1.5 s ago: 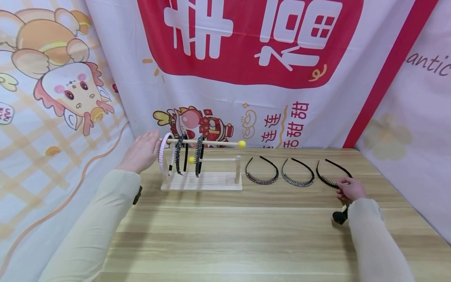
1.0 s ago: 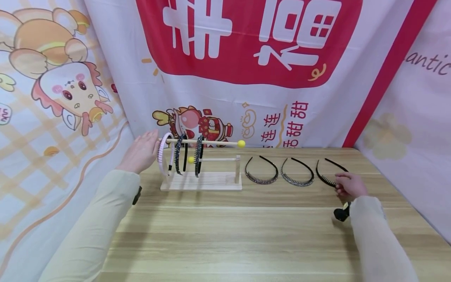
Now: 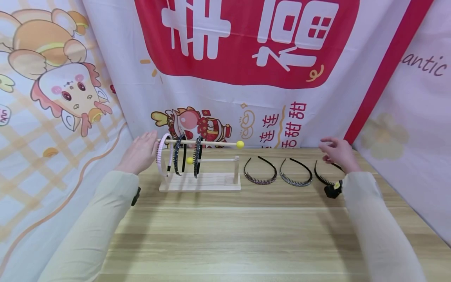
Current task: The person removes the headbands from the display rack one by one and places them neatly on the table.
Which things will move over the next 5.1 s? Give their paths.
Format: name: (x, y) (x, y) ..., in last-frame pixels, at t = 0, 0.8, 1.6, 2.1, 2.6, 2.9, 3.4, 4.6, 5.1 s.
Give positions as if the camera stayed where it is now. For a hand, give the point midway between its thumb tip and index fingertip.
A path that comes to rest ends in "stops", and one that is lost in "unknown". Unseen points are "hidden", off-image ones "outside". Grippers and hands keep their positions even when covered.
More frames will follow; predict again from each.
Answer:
dark beaded toothed headband: (197, 156) (197, 156) (197, 156) (197, 156) (197, 156) (197, 156) (197, 156) (205, 145) (215, 139)
right hand: (315, 142) (288, 120) (250, 116) (223, 122) (201, 134) (195, 139) (190, 142) (200, 132) (212, 126)

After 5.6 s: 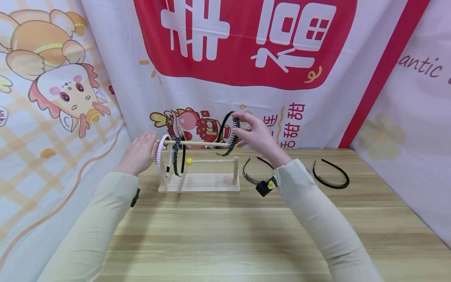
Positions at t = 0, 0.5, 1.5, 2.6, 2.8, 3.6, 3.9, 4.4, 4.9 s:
dark beaded toothed headband: (228, 134) (245, 132) (270, 150) (273, 185) (273, 189) (272, 207) stops
right hand: (228, 122) (248, 120) (274, 140) (275, 178) (277, 184) (274, 219) (270, 223) (268, 223) (264, 209)

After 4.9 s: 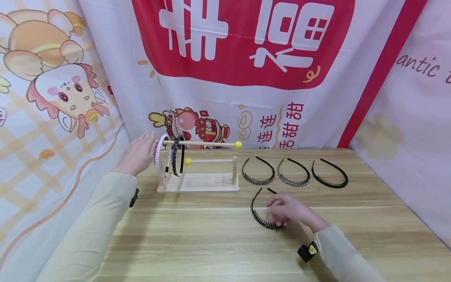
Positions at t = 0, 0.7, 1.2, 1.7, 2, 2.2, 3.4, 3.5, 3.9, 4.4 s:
right hand: (263, 208) (259, 174) (253, 154) (242, 138) (232, 130) (223, 126) (175, 135) (175, 137) (171, 141) (167, 145)

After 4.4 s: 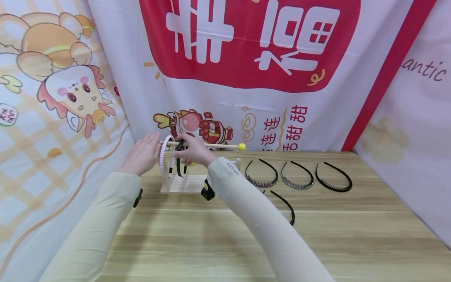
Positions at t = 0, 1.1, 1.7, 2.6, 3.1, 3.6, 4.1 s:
dark patterned toothed headband: (180, 157) (188, 147) (204, 136) (222, 132) (234, 132) (248, 132) (265, 136)
right hand: (171, 146) (183, 136) (201, 125) (223, 122) (237, 122) (250, 123) (269, 127)

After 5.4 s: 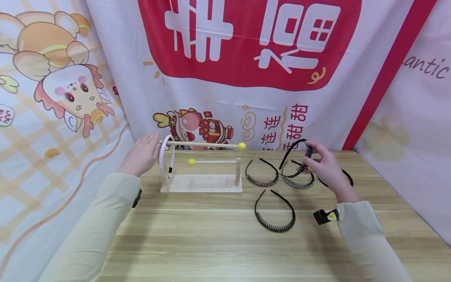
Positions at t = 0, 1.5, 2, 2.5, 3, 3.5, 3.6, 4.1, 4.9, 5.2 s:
dark patterned toothed headband: (296, 158) (317, 190) (316, 199) (316, 207) (316, 208) (314, 212) stops
right hand: (300, 149) (323, 188) (323, 210) (315, 221) (311, 225) (310, 213) (309, 210) (294, 191) (264, 159) (249, 150)

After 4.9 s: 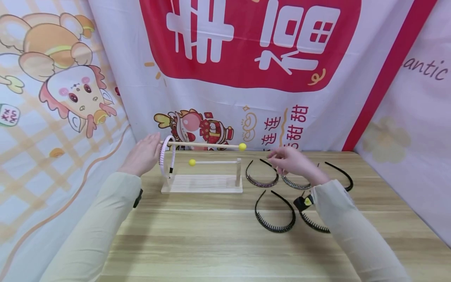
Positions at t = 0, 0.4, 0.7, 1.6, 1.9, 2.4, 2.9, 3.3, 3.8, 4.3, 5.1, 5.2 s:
pale pink headband: (166, 157) (166, 157) (166, 157) (166, 157) (166, 157) (166, 157) (165, 158) (168, 159) (173, 157) (180, 154) (188, 145) (189, 144)
right hand: (264, 160) (249, 151) (234, 142) (193, 136) (183, 138) (170, 142) (164, 144) (165, 145) (166, 147) (173, 147) (186, 135) (187, 134)

